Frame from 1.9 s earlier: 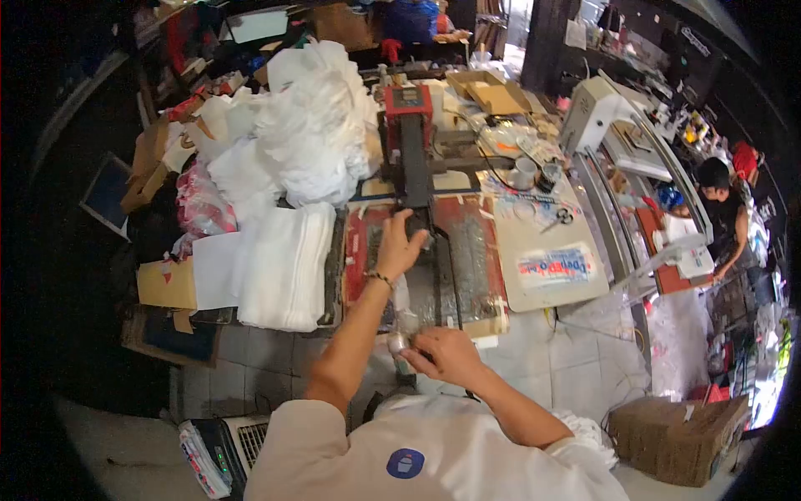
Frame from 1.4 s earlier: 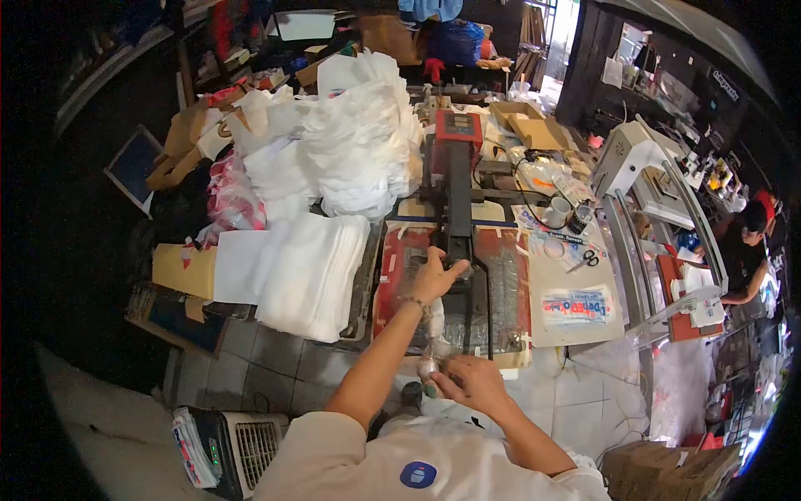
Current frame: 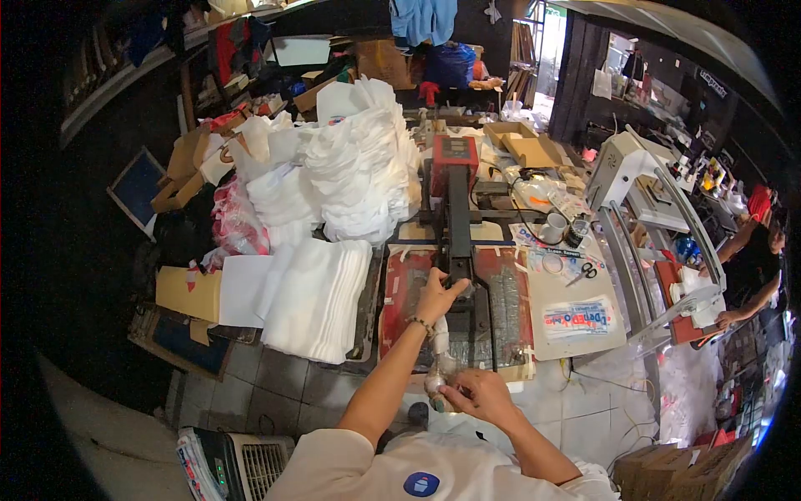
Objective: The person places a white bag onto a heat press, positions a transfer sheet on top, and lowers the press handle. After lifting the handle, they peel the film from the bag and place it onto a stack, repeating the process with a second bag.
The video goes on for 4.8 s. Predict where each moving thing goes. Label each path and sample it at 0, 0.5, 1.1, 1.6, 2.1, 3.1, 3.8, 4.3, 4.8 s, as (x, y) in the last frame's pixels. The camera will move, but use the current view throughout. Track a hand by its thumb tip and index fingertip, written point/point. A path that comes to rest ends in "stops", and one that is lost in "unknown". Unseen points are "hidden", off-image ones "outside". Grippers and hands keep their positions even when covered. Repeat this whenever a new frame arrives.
heat press lid with handle: (458, 307) (459, 306) (463, 306) (465, 306) (463, 309) (469, 319) hidden hidden hidden

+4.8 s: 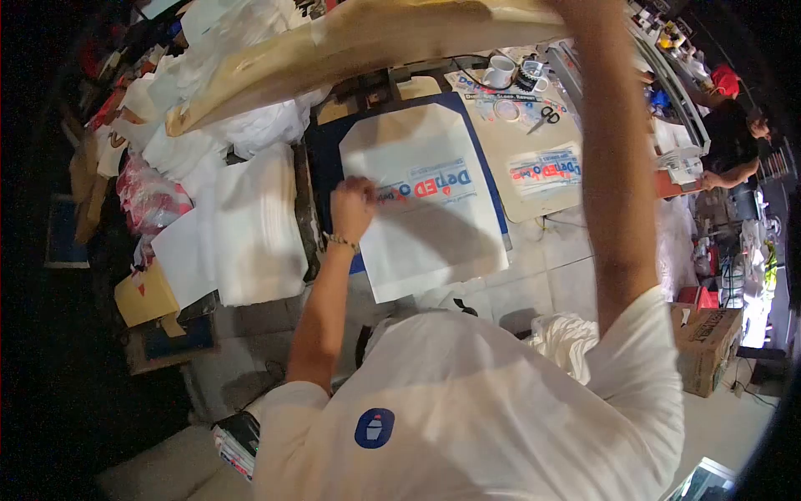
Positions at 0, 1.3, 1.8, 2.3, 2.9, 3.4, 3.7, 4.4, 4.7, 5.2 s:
white tote bag: (423, 200) (471, 193) (610, 385) (582, 403) (625, 437) (633, 455) (623, 434) (577, 397) (580, 395) (598, 380)

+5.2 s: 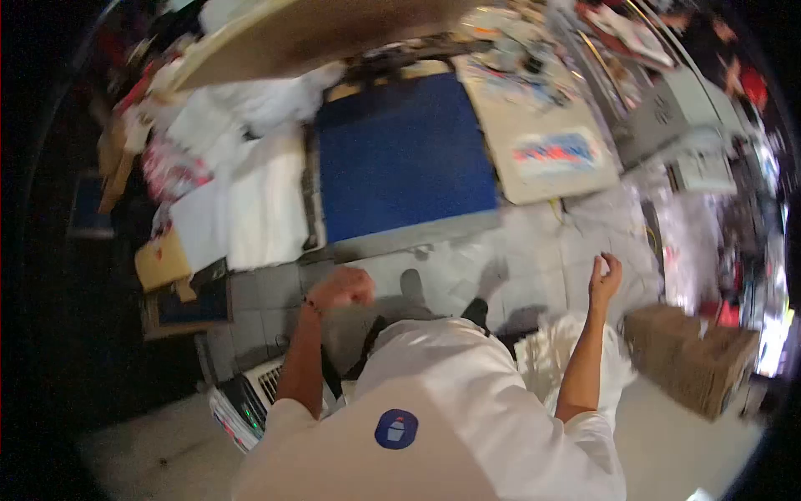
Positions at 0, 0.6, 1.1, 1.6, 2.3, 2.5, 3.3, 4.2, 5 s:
white tote bag: (265, 200) (265, 200) (265, 200) (254, 196) (284, 214) (359, 215) (431, 186) stops
clear logo transfer film: (553, 153) (553, 153) (553, 153) (561, 151) (597, 152) (611, 173) (669, 241) (741, 265) (742, 268)
left hand: (365, 280)/(365, 287) (251, 215)/(230, 219) (240, 212)/(222, 215) (215, 201)/(206, 199) (226, 280)/(220, 271) (290, 245)/(284, 241) (376, 174)/(368, 173) (372, 172)/(361, 168) (372, 170)/(359, 166)
right hand: (602, 258)/(608, 256) (538, 178)/(540, 158) (536, 176)/(537, 161) (544, 155)/(545, 159) (616, 166)/(614, 166) (639, 190)/(638, 188) (694, 265)/(713, 263) (765, 251)/(789, 241) (763, 251)/(789, 234)

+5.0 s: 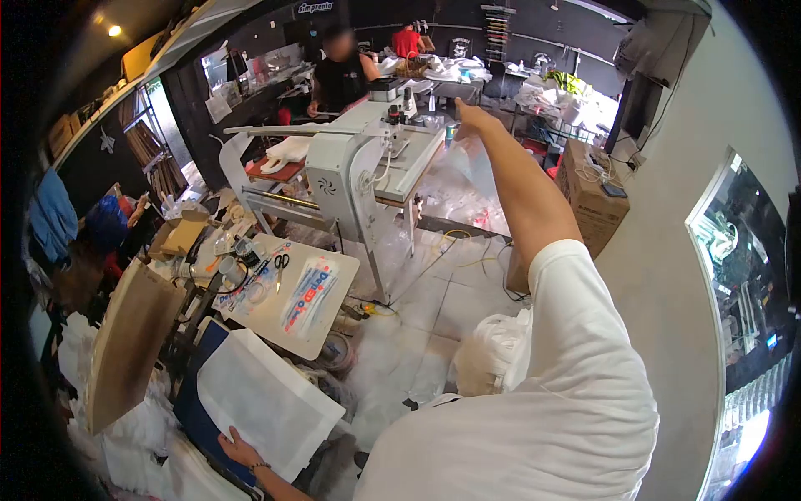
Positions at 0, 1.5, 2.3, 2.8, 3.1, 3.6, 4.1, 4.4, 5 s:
white tote bag: (267, 401) (268, 401) (250, 406) stops
clear logo transfer film: (473, 165) (410, 226) (238, 329) (238, 401) stops
left hand: (228, 424)/(222, 428) (229, 425)/(223, 428) (223, 439)/(218, 443) (223, 441)/(219, 445) (219, 442)/(219, 445) (221, 443)/(220, 446) (228, 438)/(220, 445) (227, 438)/(219, 444) (223, 444)/(217, 451)
right hand: (457, 138)/(459, 94) (387, 192)/(385, 183) (247, 341)/(221, 331) (247, 423)/(235, 418) (247, 423)/(234, 419) (246, 423)/(231, 412) (252, 415)/(239, 396) stops

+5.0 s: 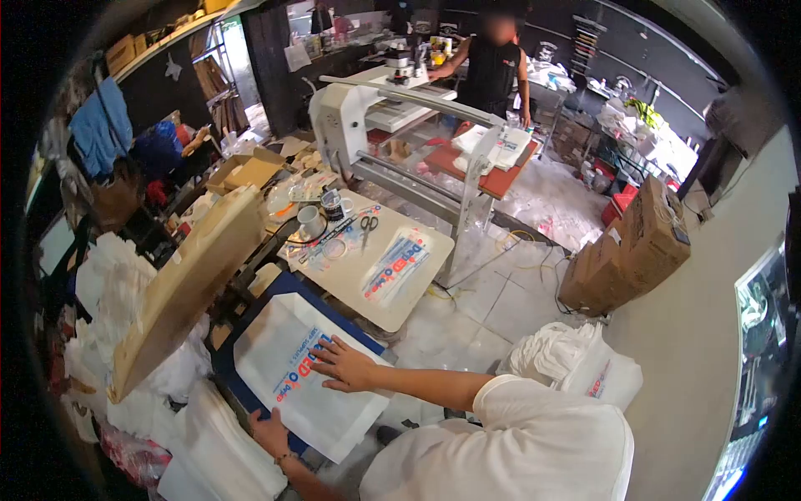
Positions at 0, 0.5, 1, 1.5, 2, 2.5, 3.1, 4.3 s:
heat press lid with handle: (185, 288) (185, 288) (185, 288) (185, 288) (185, 288) (185, 288) (185, 288) (213, 332)
left hand: (271, 408)/(260, 414) (286, 390)/(271, 388) (296, 383)/(286, 381) (296, 383)/(286, 381) (296, 384)/(287, 382) (296, 384)/(285, 381) (205, 393)/(192, 370) unknown

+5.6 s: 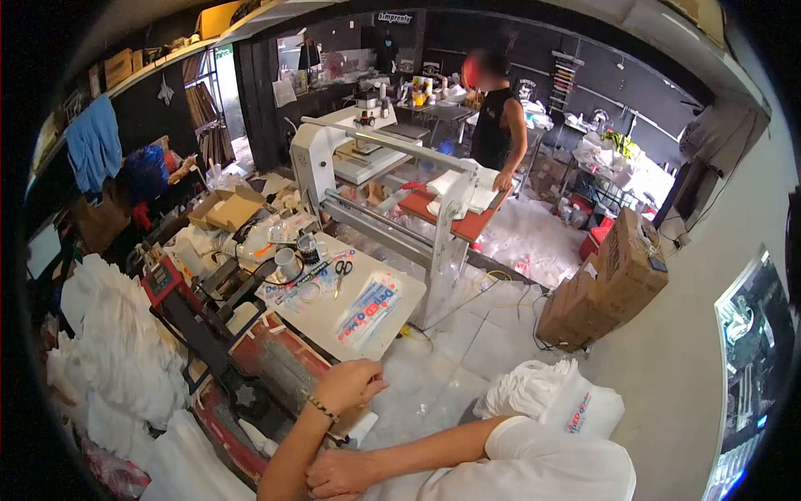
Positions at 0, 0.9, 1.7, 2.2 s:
left hand: (384, 384)/(374, 379) (362, 396)/(357, 381) (257, 395)/(235, 378) unknown
right hand: outside/(327, 490) (307, 475)/(327, 468) (306, 478)/(315, 469) (309, 477)/(319, 469)

